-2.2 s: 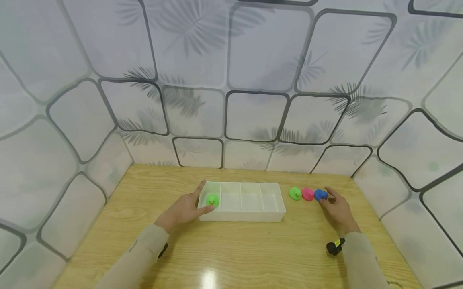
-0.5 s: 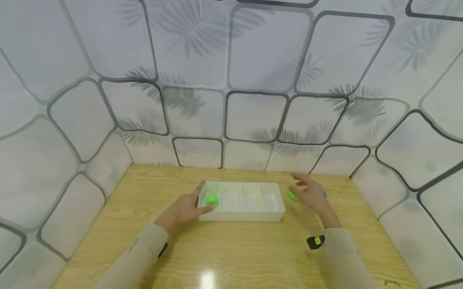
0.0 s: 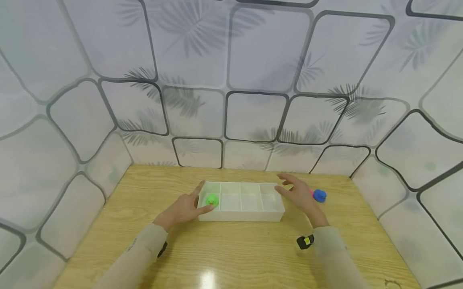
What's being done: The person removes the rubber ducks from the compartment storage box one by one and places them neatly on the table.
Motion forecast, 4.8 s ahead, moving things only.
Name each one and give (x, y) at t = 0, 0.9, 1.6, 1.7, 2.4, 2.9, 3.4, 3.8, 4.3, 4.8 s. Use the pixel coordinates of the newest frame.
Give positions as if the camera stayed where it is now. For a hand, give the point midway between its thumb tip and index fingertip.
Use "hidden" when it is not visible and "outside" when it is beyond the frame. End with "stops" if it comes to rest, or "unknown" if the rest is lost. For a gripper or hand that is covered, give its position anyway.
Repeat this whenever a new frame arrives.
right hand: (276, 181) (253, 183) (237, 185) (235, 186) (221, 190) (215, 192) (212, 195) (210, 197) stops

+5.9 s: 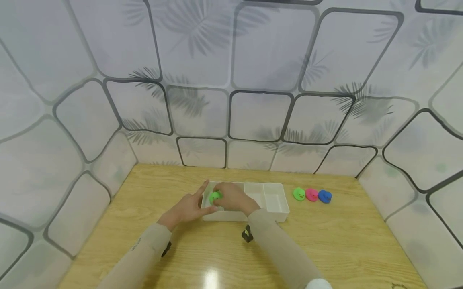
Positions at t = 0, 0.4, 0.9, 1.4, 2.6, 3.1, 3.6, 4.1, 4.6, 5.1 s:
green rubber duck: (215, 197) (216, 191) (221, 187) (230, 186) (247, 181) (265, 181) (283, 182) (303, 184) (322, 186) (334, 189)
right hand: (213, 197) (214, 192) (218, 188) (225, 186) (245, 181) (263, 179) (282, 180) (302, 182) (320, 184) (333, 188)

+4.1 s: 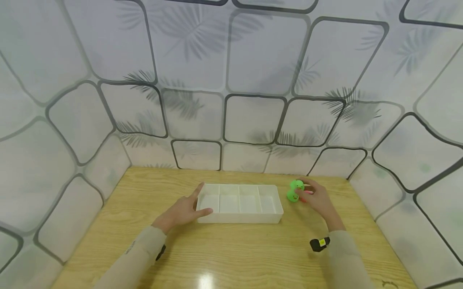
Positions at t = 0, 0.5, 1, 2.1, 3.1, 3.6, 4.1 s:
green rubber duck: (297, 185) (315, 187) (327, 190) (332, 199) stops
right hand: (296, 183) (313, 185) (326, 189) (332, 198) stops

